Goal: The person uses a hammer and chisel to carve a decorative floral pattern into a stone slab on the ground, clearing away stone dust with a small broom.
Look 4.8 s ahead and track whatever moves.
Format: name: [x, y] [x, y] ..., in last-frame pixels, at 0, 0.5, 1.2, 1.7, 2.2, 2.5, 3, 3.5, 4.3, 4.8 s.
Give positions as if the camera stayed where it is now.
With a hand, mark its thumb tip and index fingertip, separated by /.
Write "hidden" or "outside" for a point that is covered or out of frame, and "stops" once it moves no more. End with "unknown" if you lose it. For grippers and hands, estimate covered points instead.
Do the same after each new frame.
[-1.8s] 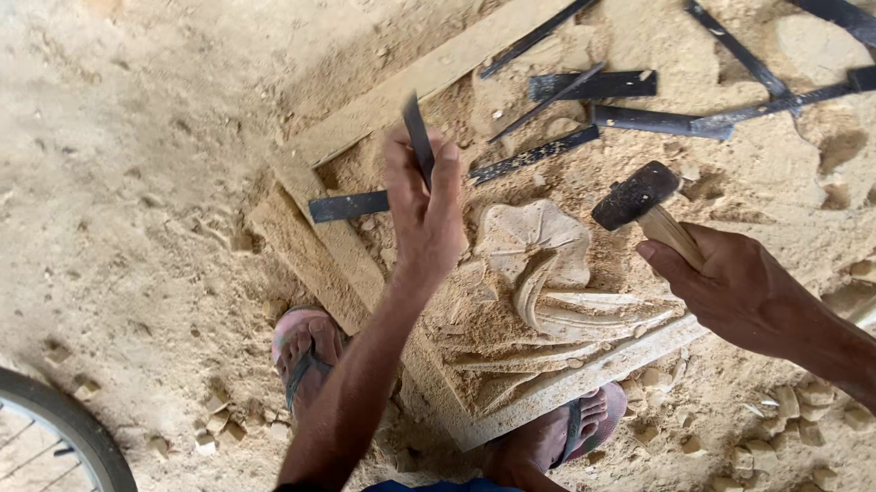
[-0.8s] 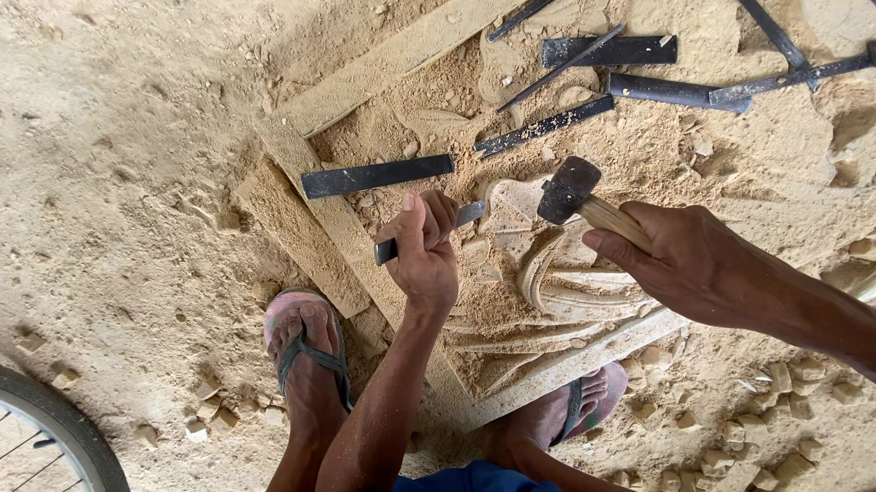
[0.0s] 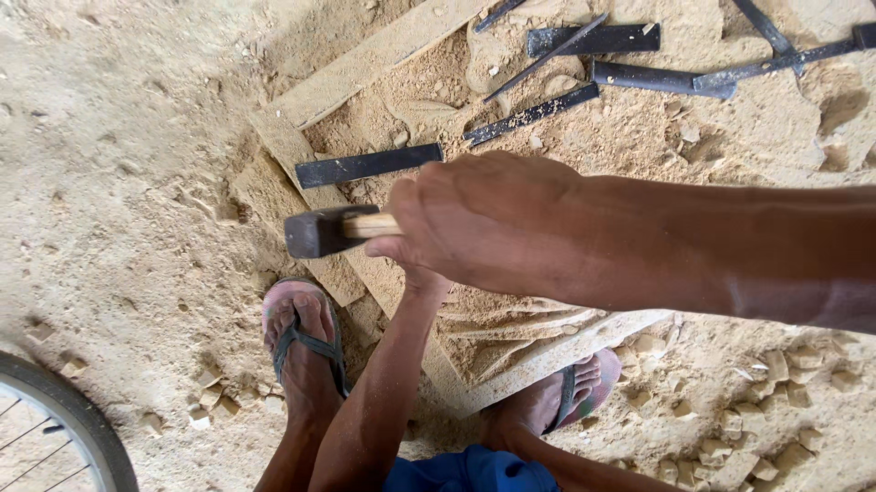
small hammer with wooden handle: [359, 227] [360, 246] [369, 222] [344, 234] [391, 237] [372, 189] [472, 151] [473, 148] [403, 139] [460, 171]
left hand: [445, 215]/[439, 208] [434, 207]/[432, 203] [432, 204]/[414, 184] [428, 195]/[421, 174] [428, 210]/[442, 190] [438, 175]/[421, 155] [426, 168]/[441, 196] [438, 170]/[442, 200] [469, 180]/[481, 193] [481, 175]/[499, 185]
right hand: [378, 259]/[436, 248] [397, 280]/[432, 258] [403, 276]/[440, 241] [387, 267]/[408, 244] [425, 272]/[441, 243] [393, 245]/[447, 212] [493, 198]/[546, 221] [495, 199]/[556, 226] [417, 198]/[458, 212] [491, 223]/[531, 226]

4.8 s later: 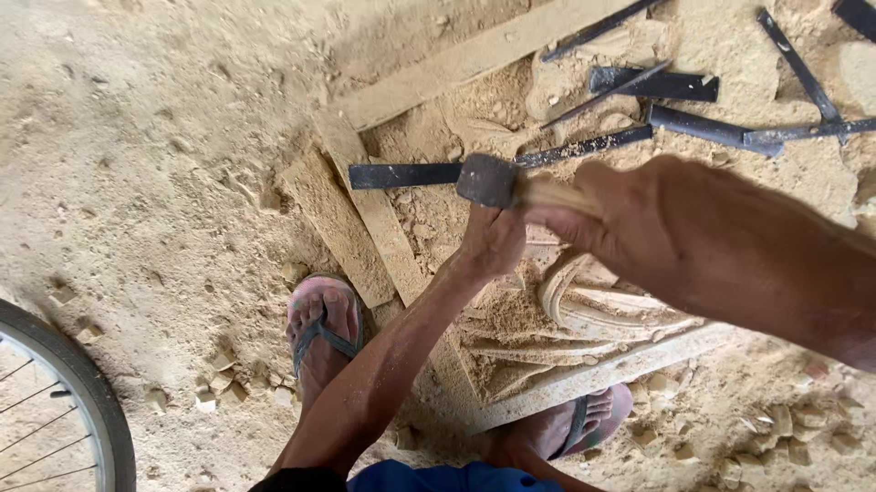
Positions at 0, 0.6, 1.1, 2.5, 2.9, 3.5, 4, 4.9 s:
small hammer with wooden handle: [527, 193] [487, 201] [469, 262] [518, 186] [570, 150] [511, 143] [607, 254] [667, 321]
flat dark steel chisel: hidden hidden hidden hidden [498, 214] [482, 202] [500, 229] [418, 262]
left hand: [530, 196]/[544, 208] [488, 201]/[506, 216] [491, 203]/[497, 195] [494, 188]/[505, 205] [523, 178]/[516, 224] [484, 181]/[498, 184] [502, 252]/[504, 274] [559, 193]/[558, 204]
right hand: [553, 247]/[589, 255] [518, 241]/[525, 251] [483, 312]/[517, 282] [535, 229]/[574, 259] [583, 196]/[652, 229] [531, 195]/[591, 251] [625, 307]/[669, 336] [675, 363]/[694, 374]

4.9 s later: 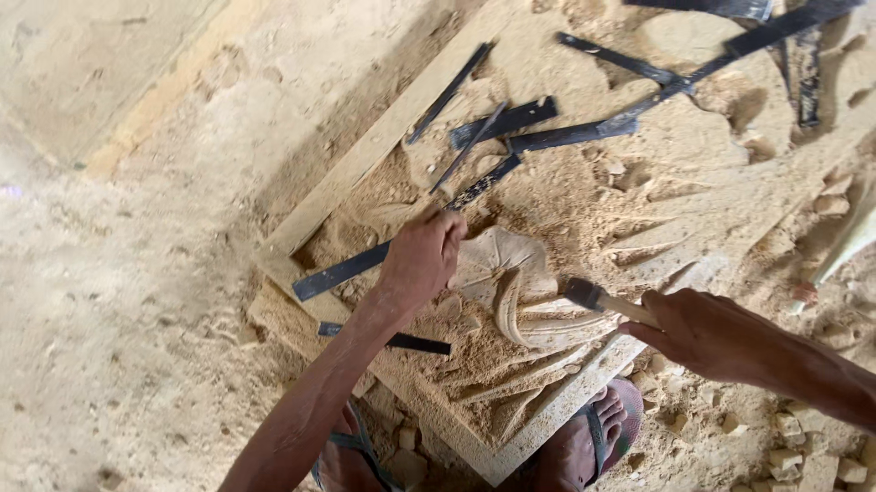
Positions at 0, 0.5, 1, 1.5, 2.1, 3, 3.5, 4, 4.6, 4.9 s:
small hammer with wooden handle: [610, 303] [657, 319] [573, 279] [562, 283] [564, 267] [560, 270] [545, 263] [526, 258] [385, 264] [363, 280]
narrow dusty steel chisel: [475, 190] [476, 167] [399, 287] [397, 311] [408, 285] [393, 296] [399, 279] [408, 271] hidden hidden
left hand: [458, 237]/[463, 245] [499, 168]/[495, 172] [378, 259]/[390, 294] [385, 297]/[407, 326] [389, 265]/[423, 270] [374, 279]/[394, 290] [394, 255]/[414, 280] [409, 244]/[420, 275] [408, 265]/[442, 263] [409, 272]/[439, 268]
right hand: [631, 340]/[656, 343] [681, 357]/[702, 377] [581, 313]/[621, 330] [574, 306]/[617, 326] [582, 308]/[596, 314] [568, 300]/[600, 317] [562, 296]/[578, 304] [547, 292]/[564, 295] [416, 296]/[442, 300] [398, 310]/[427, 306]

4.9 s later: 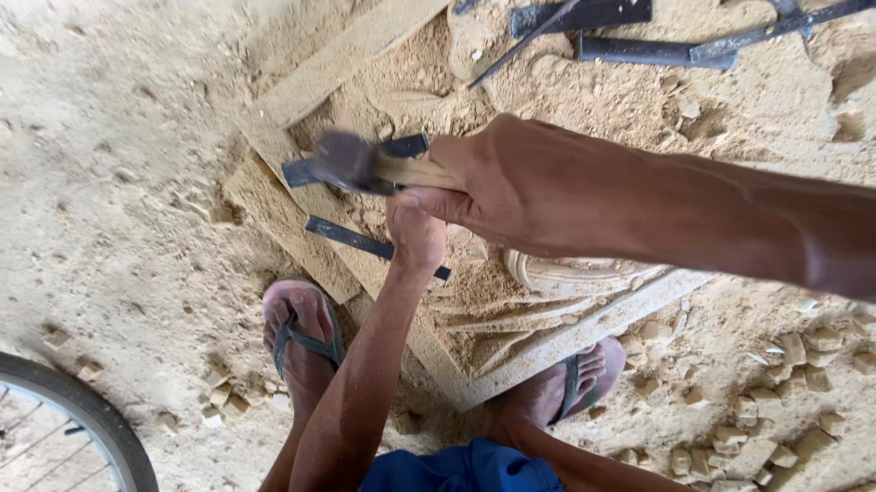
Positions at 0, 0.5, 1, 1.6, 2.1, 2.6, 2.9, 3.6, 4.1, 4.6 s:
small hammer with wooden handle: [389, 169] [307, 206] [418, 191] [411, 194] [339, 186] [372, 222] [394, 191] [377, 213] [331, 253] [423, 210]
narrow dusty steel chisel: hidden hidden hidden hidden hidden hidden [419, 207] [408, 213] [399, 218] hidden
left hand: [436, 178]/[468, 182] [432, 191]/[458, 188] [445, 172]/[465, 164] [430, 202]/[438, 224] [442, 203]/[436, 194] [438, 209]/[431, 182] [428, 201]/[431, 169] [421, 198]/[471, 207] [430, 201]/[437, 220] [451, 208]/[452, 193]
right hand: [426, 217]/[460, 220] [347, 247]/[390, 238] [460, 228]/[466, 223] [450, 238]/[466, 238] [384, 243]/[429, 245] [397, 252]/[399, 213] [443, 238]/[463, 239] [405, 247]/[435, 240] [376, 283]/[420, 276] [457, 242]/[490, 235]

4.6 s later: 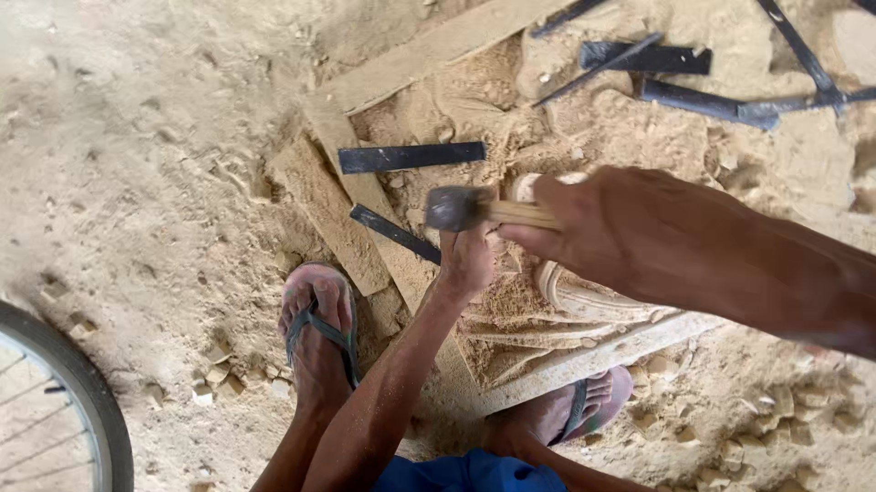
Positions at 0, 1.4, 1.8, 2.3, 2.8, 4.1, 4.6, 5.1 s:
small hammer with wooden handle: [495, 212] [487, 232] [561, 198] [602, 202] [579, 161] [574, 194] [658, 280] [631, 328]
narrow dusty steel chisel: hidden hidden [460, 214] [495, 197] [496, 198] [471, 200] [499, 227] [316, 328]
left hand: [496, 216]/[500, 202] [507, 234]/[496, 258] [457, 174]/[463, 215] [528, 188]/[500, 228] [522, 189]/[498, 214] [498, 183]/[494, 209] [532, 253]/[497, 277] [412, 345]/[406, 307]
right hand: [528, 247]/[556, 245] [515, 268]/[541, 270] [571, 255]/[611, 250] [606, 244]/[630, 269] [576, 199]/[579, 218] [592, 238]/[601, 252] [653, 323]/[643, 330] [623, 355]/[635, 379]

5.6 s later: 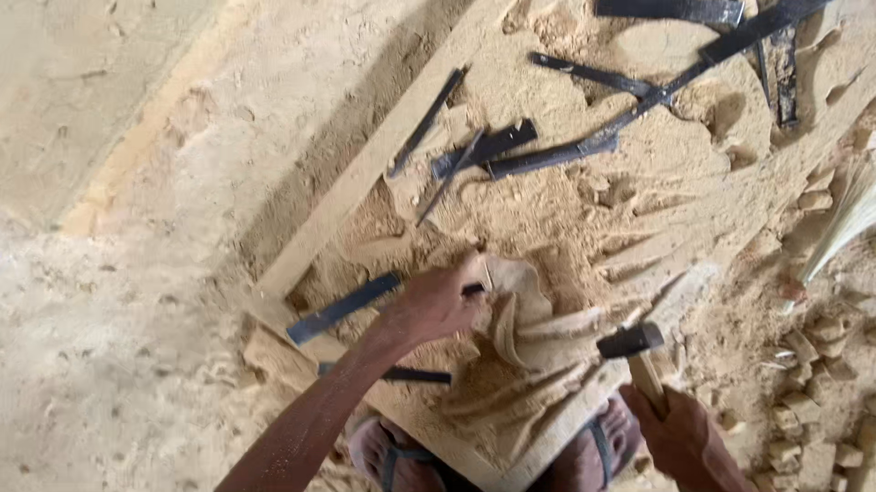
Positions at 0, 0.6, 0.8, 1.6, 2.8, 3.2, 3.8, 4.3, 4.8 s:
small hammer with wooden handle: [641, 366] [647, 339] [621, 337] [488, 227] [582, 239] [647, 287] [648, 303] [686, 318] [694, 319]
narrow dusty steel chisel: [463, 290] [442, 228] [447, 231] hidden [446, 238] [490, 224] [490, 215] [425, 280] [403, 291]
left hand: [487, 308]/[472, 253] [446, 205]/[446, 246] [454, 209]/[452, 251] [495, 248]/[493, 222] [459, 204]/[456, 230] [517, 205]/[507, 211] [500, 184]/[498, 213] [479, 297]/[451, 274] [426, 146]/[427, 136]
right hand: [625, 398]/[649, 433] [628, 380]/[639, 402] [606, 371]/[624, 394] [511, 268]/[529, 268] [572, 268]/[573, 276] [621, 323]/[634, 339] [629, 319]/[633, 338] [666, 346]/[676, 369] [664, 342]/[670, 369]

